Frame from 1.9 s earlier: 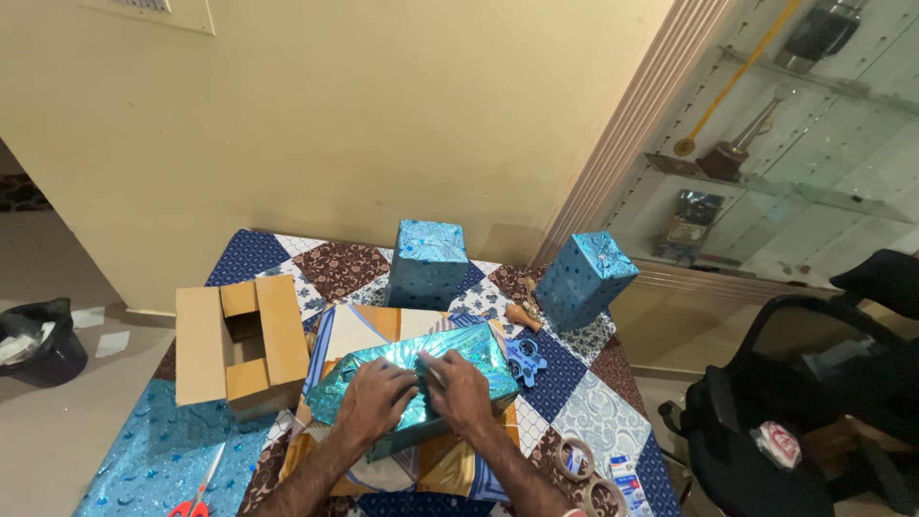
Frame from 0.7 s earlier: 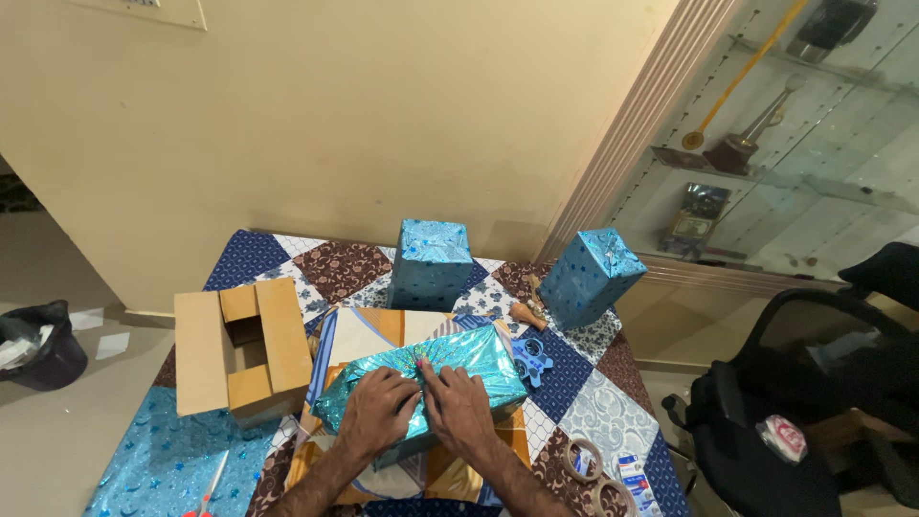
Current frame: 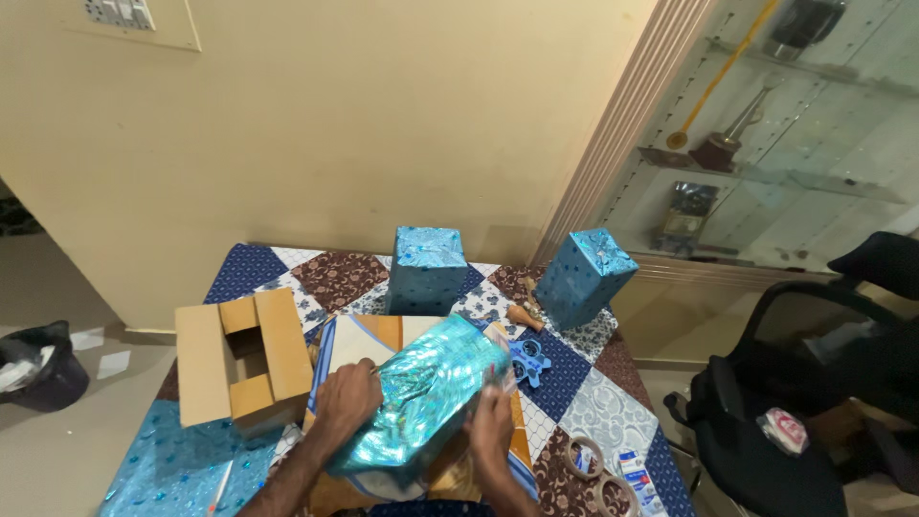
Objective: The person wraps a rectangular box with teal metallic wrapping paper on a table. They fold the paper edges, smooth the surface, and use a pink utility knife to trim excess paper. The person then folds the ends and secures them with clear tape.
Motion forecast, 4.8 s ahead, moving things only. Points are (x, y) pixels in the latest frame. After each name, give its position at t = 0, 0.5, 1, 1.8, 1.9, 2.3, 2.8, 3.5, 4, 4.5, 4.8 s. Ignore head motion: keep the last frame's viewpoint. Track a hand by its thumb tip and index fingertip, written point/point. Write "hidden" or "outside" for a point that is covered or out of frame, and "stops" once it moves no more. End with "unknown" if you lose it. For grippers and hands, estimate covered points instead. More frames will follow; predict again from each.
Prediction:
box wrapped in teal metallic paper: (419, 398) (411, 366) (425, 367) (441, 367) (442, 365) (443, 365) (440, 359) (441, 371) (406, 376) stops
pink utility knife: (491, 381) (424, 309) (460, 362) (450, 387) (449, 384) (446, 383) (442, 382) (519, 398) (504, 407) (486, 406) (462, 420)
left hand: (378, 379)/(367, 375) (429, 437)/(432, 398) (417, 401)/(400, 377) (422, 409)/(430, 375) (422, 408)/(431, 375) (421, 403)/(432, 374) (416, 397)/(426, 368) (429, 407)/(448, 363) (381, 412)/(425, 377) (425, 443)/(444, 395) (422, 443)/(450, 390)
right hand: (494, 396)/(483, 397) (433, 315)/(439, 313) (459, 367)/(455, 348) (446, 401)/(446, 370) (444, 411)/(448, 370) (436, 414)/(448, 374) (442, 406)/(445, 388) (510, 400)/(520, 396) (480, 410)/(497, 398) (470, 412)/(483, 397) (462, 427)/(458, 417)

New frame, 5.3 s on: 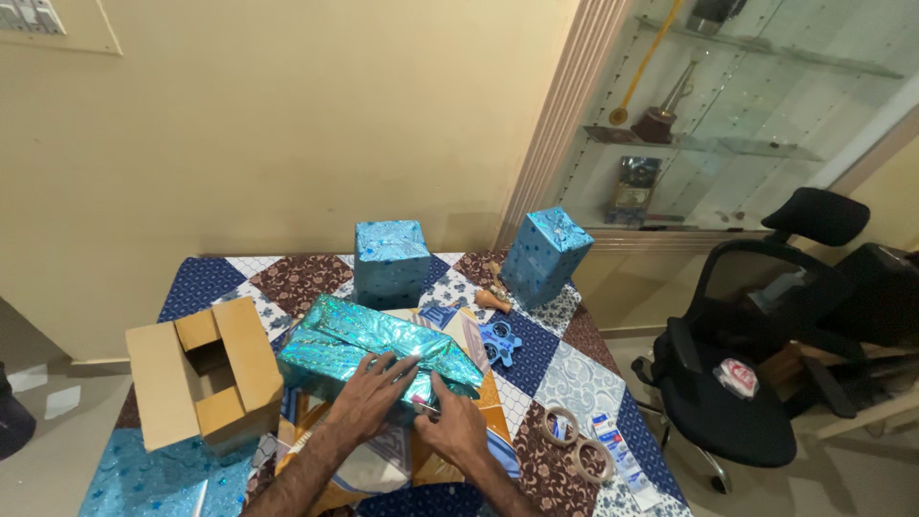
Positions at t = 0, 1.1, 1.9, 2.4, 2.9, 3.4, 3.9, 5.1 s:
box wrapped in teal metallic paper: (376, 356) (372, 351) (373, 349) (373, 352) (371, 353) (377, 352) (376, 351) (401, 348)
pink utility knife: (427, 408) (417, 377) (424, 387) (443, 391) (462, 395) (505, 380) (474, 334) (470, 397)
left hand: (389, 407)/(416, 365) (391, 404)/(405, 341) (394, 404)/(407, 337) (396, 406)/(408, 336) (398, 411)/(413, 343) (411, 411)/(432, 365) (428, 409)/(420, 373) (392, 421)/(365, 420)
right hand: (424, 421)/(438, 371) (407, 394)/(418, 372) (416, 389)/(416, 363) (411, 397)/(417, 368) (452, 401)/(465, 378) (489, 388)/(504, 387) (454, 342)/(463, 347) (451, 391)/(461, 405)

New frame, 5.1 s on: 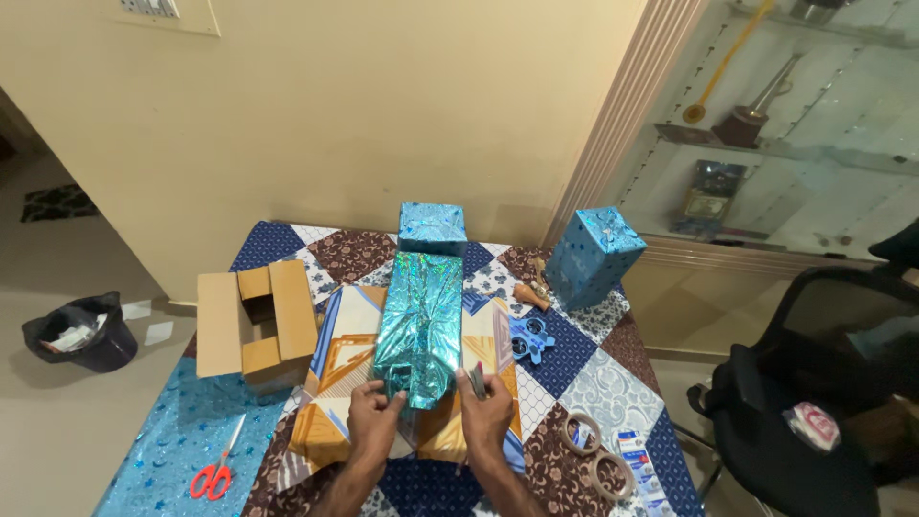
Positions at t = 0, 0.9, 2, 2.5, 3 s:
pink utility knife: (478, 383) (457, 406) (453, 433) stops
left hand: (403, 392)/(380, 387) (400, 399)/(390, 391) (401, 417)/(397, 416) (409, 418)/(408, 424) (404, 401)/(411, 402)
right hand: (460, 374)/(468, 390) (438, 384)/(442, 391) (428, 403)/(443, 411) (432, 412)/(436, 412) (435, 408)/(442, 397)

